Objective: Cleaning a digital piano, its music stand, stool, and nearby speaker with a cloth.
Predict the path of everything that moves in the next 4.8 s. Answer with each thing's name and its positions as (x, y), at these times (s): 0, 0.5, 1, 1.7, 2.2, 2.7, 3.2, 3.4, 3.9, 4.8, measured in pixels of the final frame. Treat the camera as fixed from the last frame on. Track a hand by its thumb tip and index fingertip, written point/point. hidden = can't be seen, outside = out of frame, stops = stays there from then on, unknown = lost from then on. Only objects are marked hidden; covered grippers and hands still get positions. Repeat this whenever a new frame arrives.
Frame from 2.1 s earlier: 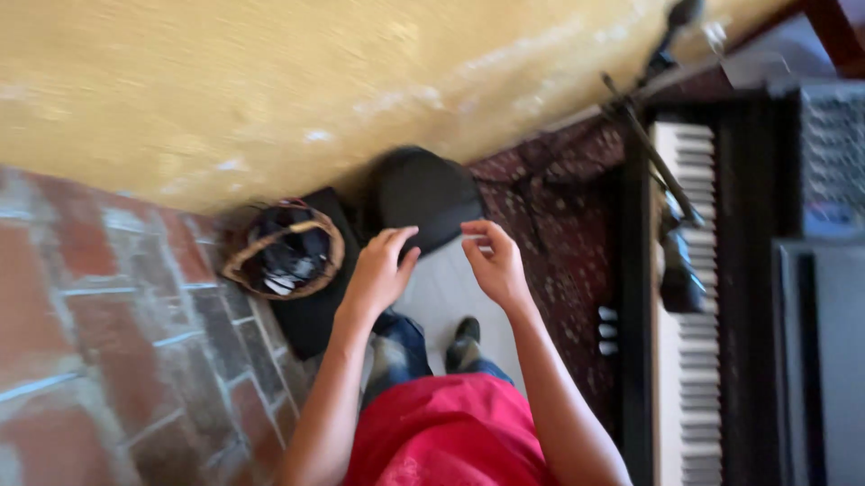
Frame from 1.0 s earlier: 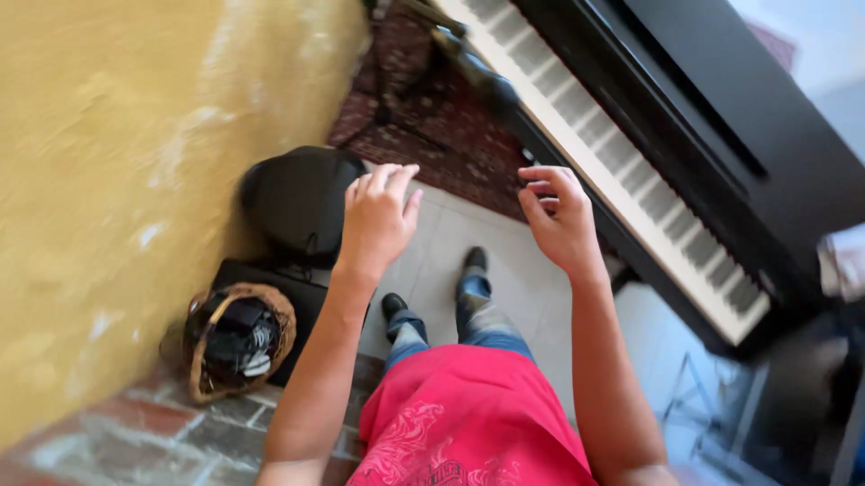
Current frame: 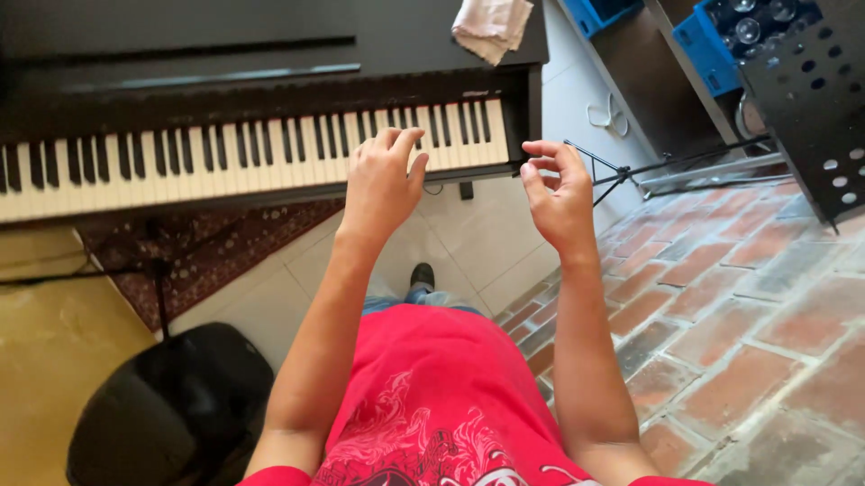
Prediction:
pale pink cloth: (491, 26) (491, 26) (491, 26) (488, 14) (523, 16) (438, 91) (257, 428) outside outside outside
left hand: (424, 158)/(419, 133) (451, 64)/(451, 40) (501, 6)/outside (483, 24)/(439, 23) (506, 9)/(487, 7) (423, 102)/(422, 95) (213, 466)/(213, 448) outside outside outside
right hand: (526, 166)/(526, 147) (572, 90)/(576, 74) (594, 29)/(597, 12) outside (575, 15)/outside (459, 128)/(439, 76) (262, 413)/(193, 403) outside outside outside

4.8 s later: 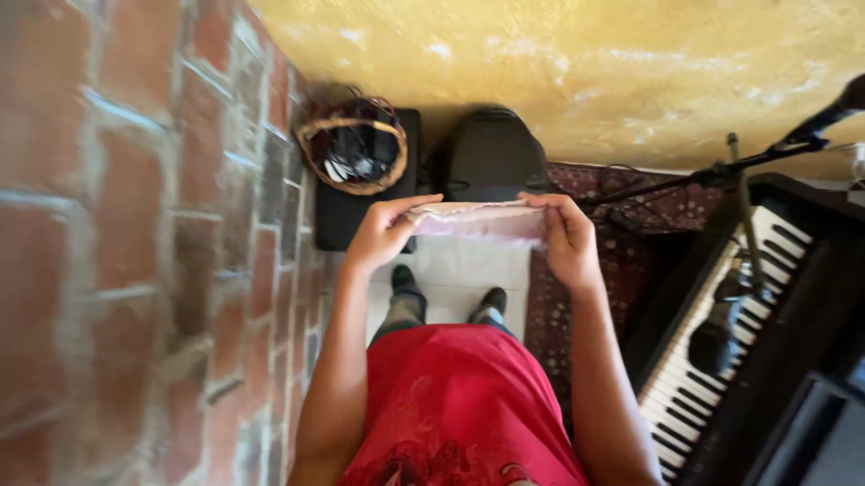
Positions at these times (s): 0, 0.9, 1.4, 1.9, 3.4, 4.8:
pale pink cloth: (477, 221) (439, 187) (476, 175) (486, 160) (501, 150) (515, 141)
left hand: (423, 220)/(436, 203) (434, 184)/(442, 168) (445, 164)/(450, 149) (493, 171)/(491, 161) (457, 177)/(457, 159) (446, 155)/(442, 145)
right hand: (550, 207)/(532, 201) (441, 201)/(446, 164) (513, 171)/(513, 166) (485, 197)/(490, 167) (490, 159)/(512, 139) (506, 135)/(515, 125)

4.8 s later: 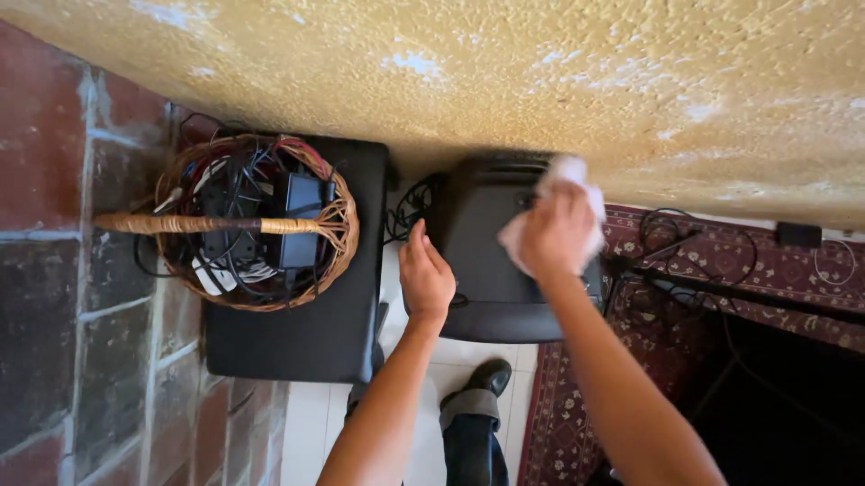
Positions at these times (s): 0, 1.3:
pale pink cloth: (554, 217) (520, 276)
left hand: (428, 237)/(421, 218) (392, 299)/(394, 285)
right hand: (537, 204)/(553, 185) (486, 288)/(515, 266)

